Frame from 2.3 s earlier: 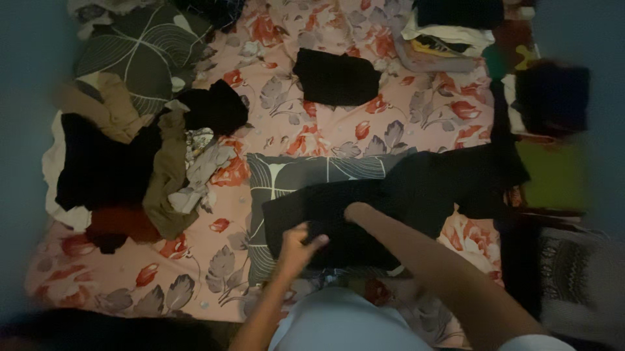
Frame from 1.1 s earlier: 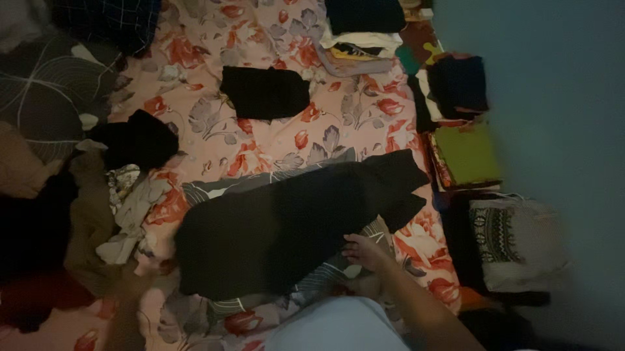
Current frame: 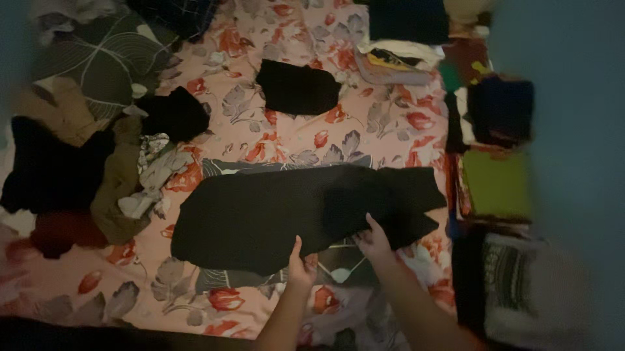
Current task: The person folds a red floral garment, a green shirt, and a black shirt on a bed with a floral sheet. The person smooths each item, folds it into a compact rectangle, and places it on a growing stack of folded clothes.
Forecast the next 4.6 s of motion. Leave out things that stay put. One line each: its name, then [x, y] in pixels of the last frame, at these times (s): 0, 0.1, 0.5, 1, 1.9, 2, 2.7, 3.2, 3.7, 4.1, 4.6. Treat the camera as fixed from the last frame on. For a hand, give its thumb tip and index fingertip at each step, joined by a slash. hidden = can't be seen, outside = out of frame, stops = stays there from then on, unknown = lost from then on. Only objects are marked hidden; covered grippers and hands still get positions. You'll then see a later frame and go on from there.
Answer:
black trousers: [298, 213] [301, 214] [295, 199] [293, 210] [302, 210] [304, 212] [299, 215] [294, 216] [289, 216] [282, 214] [277, 219]
left hand: [298, 239]/[307, 239] [302, 233]/[310, 233] [279, 225]/[286, 221] [278, 243]/[286, 248] [283, 250]/[290, 250] [287, 249]/[294, 252] [299, 244]/[300, 243] [303, 254]/[301, 254] [320, 251]/[326, 251] [298, 257]/[297, 261] [284, 265]/[284, 268]
right hand: [368, 214]/[362, 215] [380, 210]/[370, 209] [416, 191]/[405, 186] [369, 219]/[365, 226] [444, 200]/[432, 197] [442, 209]/[431, 209] [394, 229]/[389, 229] [390, 228]/[390, 232] [348, 173]/[340, 172] [332, 179]/[327, 176] [292, 177]/[289, 174]

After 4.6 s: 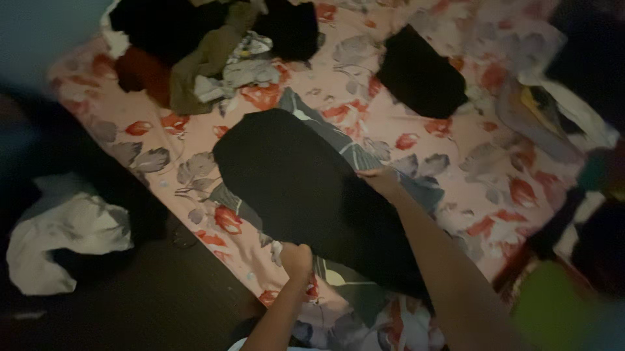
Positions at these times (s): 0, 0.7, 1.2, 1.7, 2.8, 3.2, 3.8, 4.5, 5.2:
black trousers: [322, 205] [324, 213] [332, 206] [331, 199] [330, 206] [323, 216] [329, 226] [323, 219] [310, 213]
left hand: [300, 249]/[298, 250] [307, 234]/[293, 219] [304, 239]/[297, 240] [326, 248]/[324, 240] [368, 276]/[366, 276] [370, 285]/[369, 296] [381, 304]/[379, 307] [396, 298]/[409, 300] [367, 288]/[370, 289]
right hand: [362, 178]/[360, 174] [315, 174]/[318, 169] [353, 159]/[351, 155] [389, 182]/[381, 178] [421, 295]/[426, 279] [425, 263]/[427, 263] [429, 293]/[435, 272] [444, 275]/[447, 269] [453, 295]/[464, 303]

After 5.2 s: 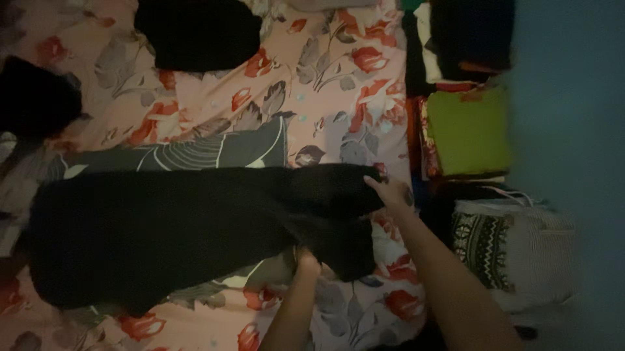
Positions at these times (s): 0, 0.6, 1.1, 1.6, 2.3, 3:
black trousers: [200, 226] [203, 225] [207, 221] [228, 217] [217, 216] [223, 217]
left hand: [308, 233]/[316, 229] [327, 225]/[340, 221] [342, 242]/[342, 238] [393, 229]/[388, 232] [304, 224]/[304, 223] [307, 233]/[318, 241]
right hand: [366, 178]/[382, 175] [395, 168]/[389, 164] [386, 208]/[388, 214] [428, 178]/[430, 176] [401, 185]/[403, 182] [413, 203]/[407, 206]

